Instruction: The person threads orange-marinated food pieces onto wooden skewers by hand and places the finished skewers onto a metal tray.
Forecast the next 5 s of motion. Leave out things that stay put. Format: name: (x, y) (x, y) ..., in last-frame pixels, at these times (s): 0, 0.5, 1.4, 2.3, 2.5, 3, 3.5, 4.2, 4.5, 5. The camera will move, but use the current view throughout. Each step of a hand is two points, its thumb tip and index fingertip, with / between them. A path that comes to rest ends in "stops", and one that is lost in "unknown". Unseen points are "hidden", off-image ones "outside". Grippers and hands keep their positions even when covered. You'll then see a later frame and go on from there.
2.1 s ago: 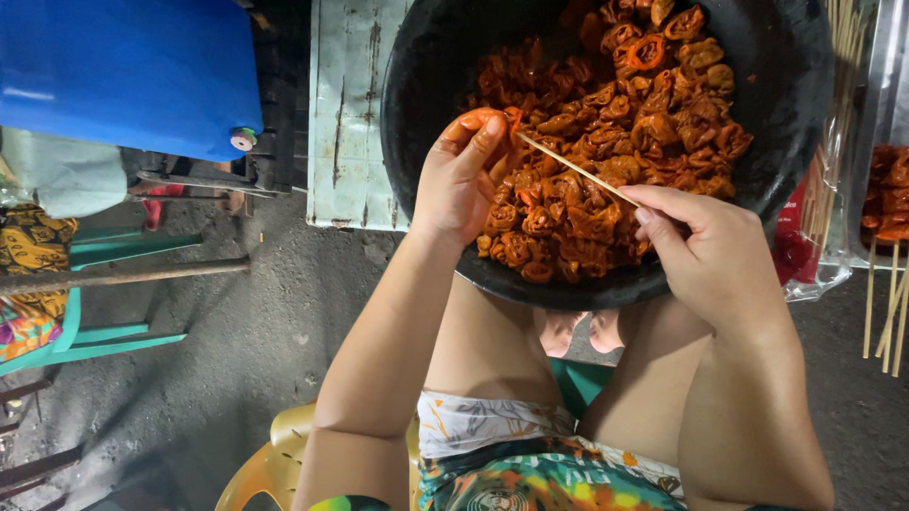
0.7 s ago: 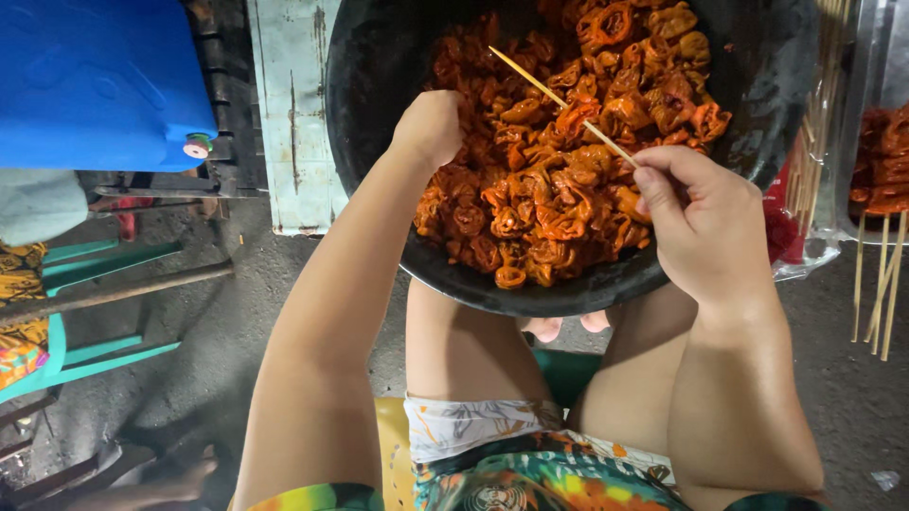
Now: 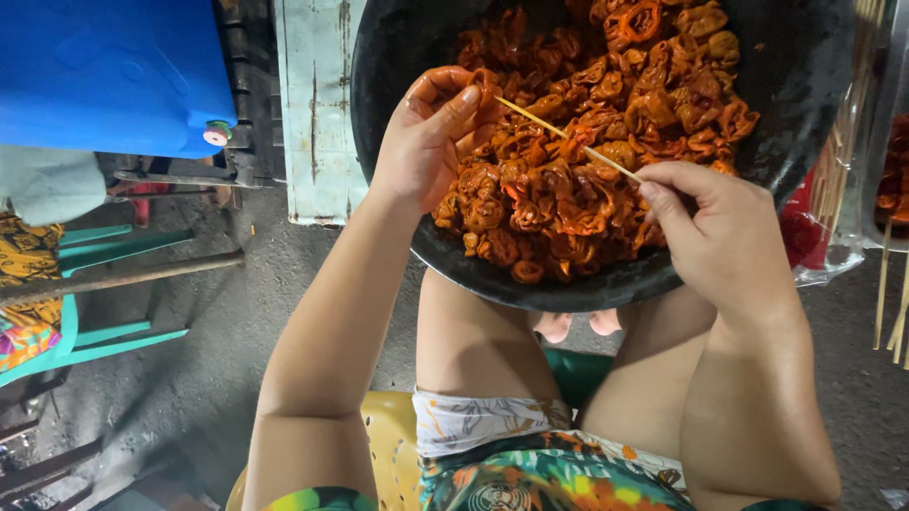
wooden skewer: (574, 142) (577, 141) (552, 138) (592, 103) (608, 103) (658, 224) (651, 236) (648, 209) (615, 144) (612, 53)
orange marinated food piece: (575, 143) (576, 142) (573, 154) (616, 127) (633, 127) (672, 253) (667, 262) (664, 236) (633, 171) (633, 87)
orange marinated food piece: (483, 89) (504, 89) (561, 140) (600, 112) (615, 109) (662, 234) (658, 246) (654, 218) (623, 152) (621, 68)
left hand: (467, 92)/(464, 79) (490, 101)/(489, 81) (559, 145)/(554, 121) (495, 135)/(491, 119) (500, 184)/(498, 169) (509, 219)/(503, 198) (506, 210)/(499, 194) (518, 214)/(512, 186) (517, 183)/(519, 171) (501, 66)/(503, 64)
right hand: (647, 186)/(644, 173) (644, 185)/(639, 175) (617, 185)/(613, 177) (662, 169)/(656, 159) (674, 175)/(668, 166) (698, 308)/(693, 301) (687, 324)/(681, 313) (681, 306)/(675, 288) (658, 229)/(650, 212) (659, 151)/(651, 136)

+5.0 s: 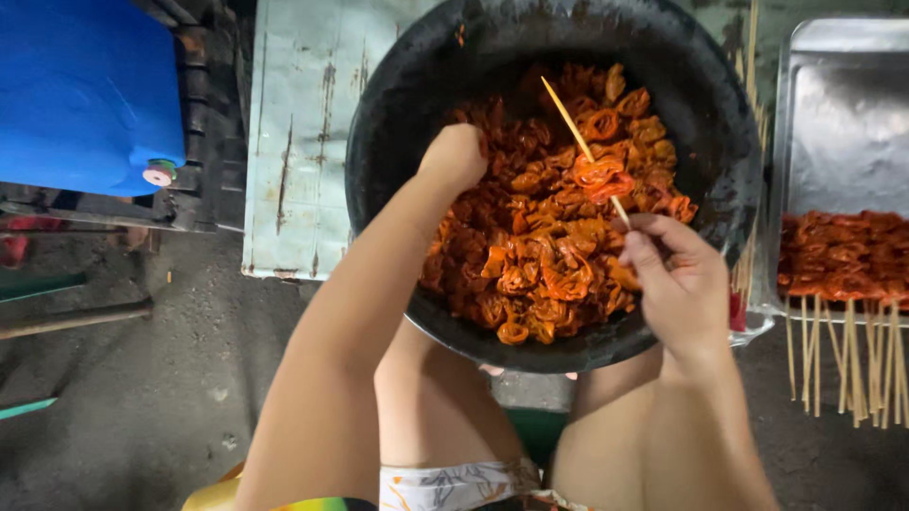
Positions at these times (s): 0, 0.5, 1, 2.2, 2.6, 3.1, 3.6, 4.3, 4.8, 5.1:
wooden skewer: (591, 159) (544, 216) (541, 220) (543, 217) (535, 209) (537, 202) (556, 201) (531, 230) stops
orange marinated food piece: (608, 186) (565, 229) (560, 232) hidden hidden hidden hidden hidden hidden hidden
orange marinated food piece: (598, 170) (551, 219) (545, 222) hidden hidden hidden hidden hidden hidden hidden
orange marinated food piece: hidden (468, 174) (460, 178) (478, 170) (521, 194) (533, 196) (547, 192) (521, 225) hidden hidden
orange marinated food piece: hidden hidden hidden hidden hidden hidden (475, 221) (459, 186) (471, 180) (474, 183)
left hand: (478, 152)/(479, 151) (460, 170)/(476, 154) (449, 165)/(454, 163) (480, 174)/(485, 149) (490, 195)/(467, 143) (515, 199)/(511, 169) (484, 229)/(482, 224) (455, 181)/(455, 167) (456, 174)/(457, 162) (453, 170)/(460, 166)
right hand: (630, 237)/(622, 225) (609, 258)/(605, 243) (604, 261)/(598, 246) (601, 262)/(593, 251) (591, 260)/(582, 250) (591, 255)/(584, 246) (613, 257)/(606, 246) (595, 272)/(586, 260) (589, 268)/(583, 255) (589, 267)/(584, 254)

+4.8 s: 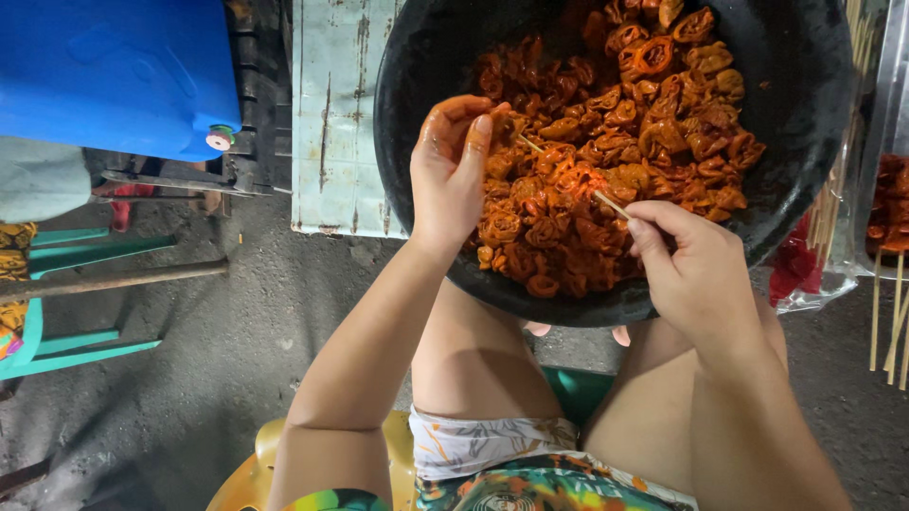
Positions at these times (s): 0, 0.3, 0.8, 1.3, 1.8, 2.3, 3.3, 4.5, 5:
wooden skewer: (571, 175) (573, 175) (571, 166) (578, 161) (603, 149) (581, 171) stops
orange marinated food piece: (501, 125) (507, 129) (553, 147) (563, 147) (581, 129) (559, 155) hidden hidden hidden
orange marinated food piece: hidden hidden hidden hidden (524, 139) (502, 122) (534, 148) hidden hidden
left hand: (484, 118)/(485, 104) (483, 114)/(493, 109) (547, 148)/(548, 124) (548, 153)/(544, 113) (520, 150)/(522, 132) (485, 120)/(498, 101) (519, 159)/(542, 98) (492, 130)/(498, 108) (512, 135)/(514, 112)
right hand: (634, 223)/(628, 209) (634, 222)/(630, 208) (633, 223)/(625, 211) (640, 217)/(631, 207) (667, 211)/(662, 199) (651, 223)/(644, 213) (639, 229)/(631, 217) (643, 225)/(640, 209) (643, 227)/(640, 211)

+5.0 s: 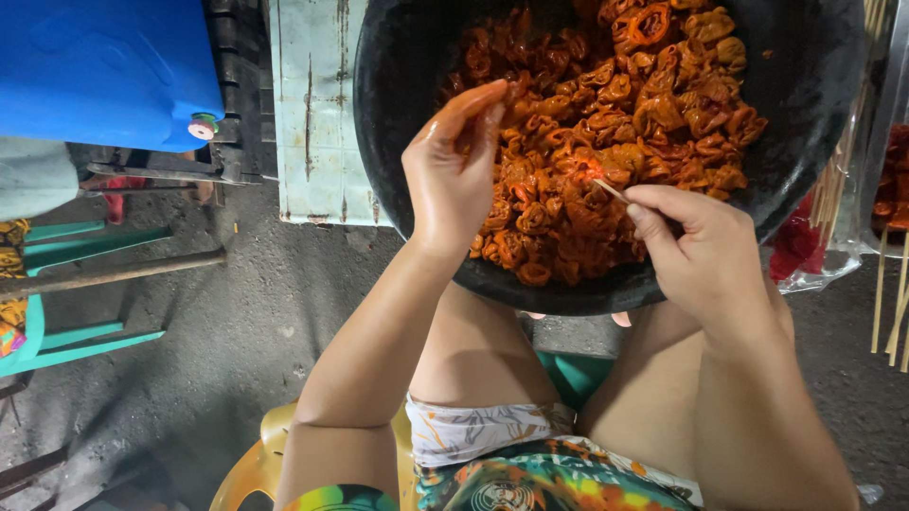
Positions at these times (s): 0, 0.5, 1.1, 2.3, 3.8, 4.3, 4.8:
wooden skewer: (565, 156) (574, 139) (568, 134) (688, 161) hidden hidden hidden
orange marinated food piece: (507, 105) (521, 82) (516, 78) (655, 51) hidden hidden hidden
left hand: (498, 115)/(499, 90) (535, 117)/(517, 58) (582, 143)/(564, 87) (505, 212)/(491, 182) (500, 217)/(489, 203) stops
right hand: (636, 208)/(633, 191) (639, 204)/(629, 196) (625, 201)/(617, 195) (726, 282)/(726, 275) outside outside outside

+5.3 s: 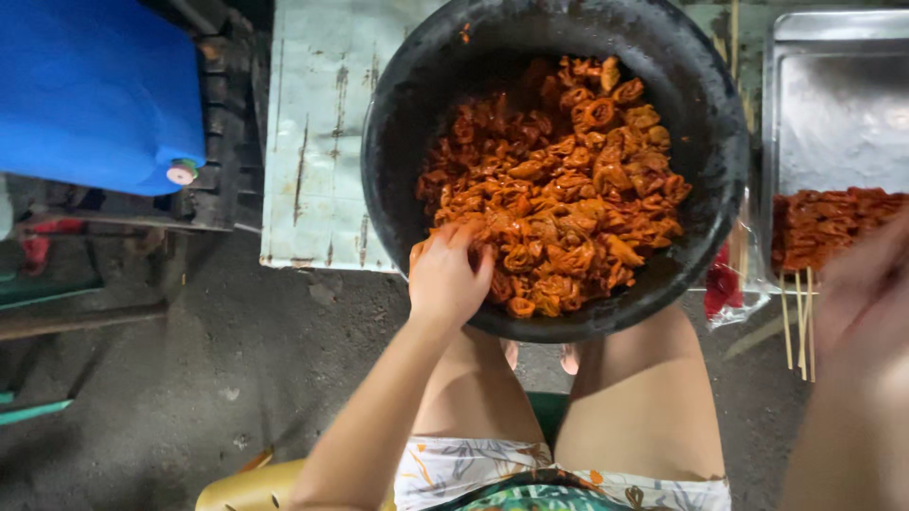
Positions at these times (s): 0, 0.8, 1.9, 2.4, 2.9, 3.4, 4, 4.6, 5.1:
wooden skewer: (778, 326) (571, 120) (538, 183) (539, 185) (561, 153) (557, 148) (556, 155) (545, 167) (540, 163)
orange marinated food piece: hidden (464, 112) (469, 140) (490, 144) (547, 142) (545, 137) (545, 144) (534, 158) (529, 154)
left hand: (485, 250)/(473, 228) (466, 120)/(460, 116) (460, 144)/(461, 138) (482, 148)/(484, 136) (456, 129)/(457, 110) (439, 138)/(435, 128) (445, 162)/(450, 153) (464, 134)/(475, 118) (469, 124)/(469, 122)
right hand: outside (606, 196)/(595, 174) (597, 217)/(583, 196) (581, 218)/(569, 193) (607, 202)/(598, 179) (607, 202)/(599, 180) (602, 204)/(595, 182) (599, 212)/(587, 190) (593, 210)/(584, 187)

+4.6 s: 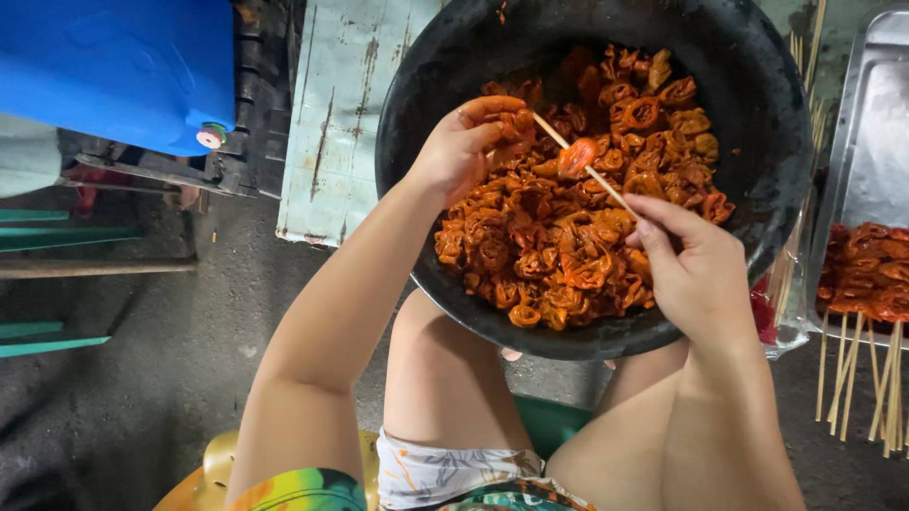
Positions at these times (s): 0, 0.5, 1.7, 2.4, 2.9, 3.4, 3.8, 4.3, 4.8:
orange marinated food piece: (514, 125) (508, 117) (498, 123) (510, 113) (520, 112) (540, 119) (537, 121) (558, 137) (554, 146)
left hand: (505, 123)/(519, 107) (513, 113)/(513, 110) (511, 112)/(504, 117) (499, 98)/(500, 101) (518, 103)/(519, 97) (528, 118)/(524, 95) (524, 108)/(517, 102) (542, 123)/(551, 116) (554, 138)/(556, 136)
right hand: (642, 225)/(632, 199) (636, 222)/(629, 195) (640, 219)/(634, 192) (639, 224)/(630, 195) (636, 225)/(626, 196) (643, 224)/(632, 193) (639, 225)/(630, 194) (634, 223)/(627, 196) (618, 224)/(610, 215)

